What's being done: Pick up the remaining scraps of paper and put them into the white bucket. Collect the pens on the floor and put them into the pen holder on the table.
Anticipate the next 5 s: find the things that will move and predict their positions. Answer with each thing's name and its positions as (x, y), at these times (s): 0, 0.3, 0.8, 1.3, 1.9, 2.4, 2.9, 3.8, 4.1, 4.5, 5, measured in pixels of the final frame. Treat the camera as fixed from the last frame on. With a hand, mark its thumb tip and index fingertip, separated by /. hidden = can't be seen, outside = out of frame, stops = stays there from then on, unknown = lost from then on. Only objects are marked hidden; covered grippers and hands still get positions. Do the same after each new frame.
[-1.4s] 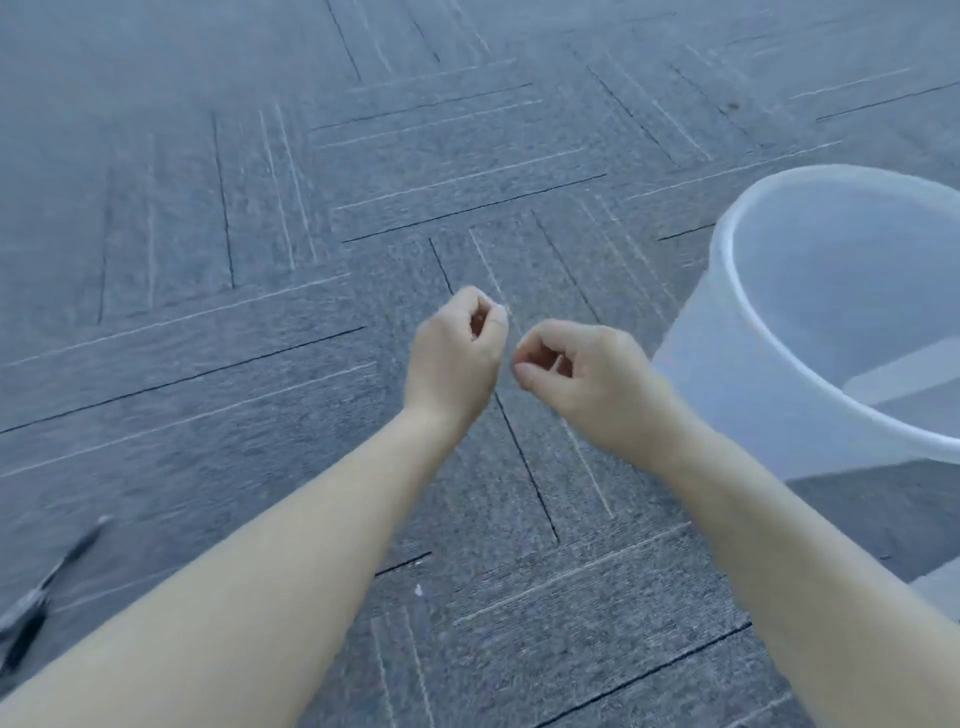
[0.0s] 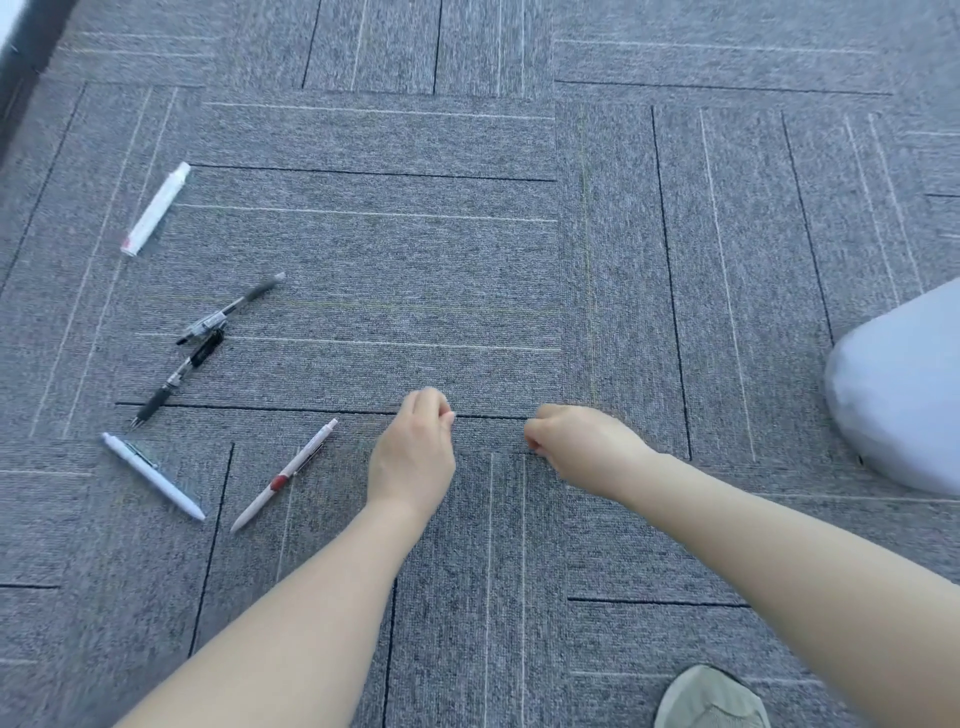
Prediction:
light blue pen: (153, 476) (153, 476) (153, 476) (153, 476) (153, 476) (127, 331) (93, 335) (120, 95) hidden hidden hidden
white pen with red band: (283, 476) (283, 476) (283, 476) (283, 476) (283, 476) (203, 287) (162, 240) (202, 47) hidden hidden hidden
black pen: (180, 375) (180, 375) (180, 375) (180, 375) (180, 375) (217, 349) (142, 319) (183, 93) hidden hidden hidden
clear pen with gray grip: (230, 309) (230, 309) (230, 309) (230, 309) (230, 309) (214, 317) (180, 248) (205, 57) hidden hidden hidden
thick white marker pen: (156, 209) (156, 209) (156, 209) (156, 209) (156, 209) (156, 209) (156, 209) (238, 153) hidden hidden hidden
left hand: (444, 406)/(443, 419) (641, 300)/(637, 313) outside (921, 125)/(901, 138) (148, 443)/(91, 469) (142, 359)/(129, 361) (106, 349)/(94, 353) (171, 121)/(189, 114) unknown
right hand: (547, 441)/(536, 445) (707, 306)/(706, 313) outside outside (287, 459)/(267, 440) (222, 303)/(217, 297) (179, 249)/(184, 243) (170, 86)/(178, 107) unknown

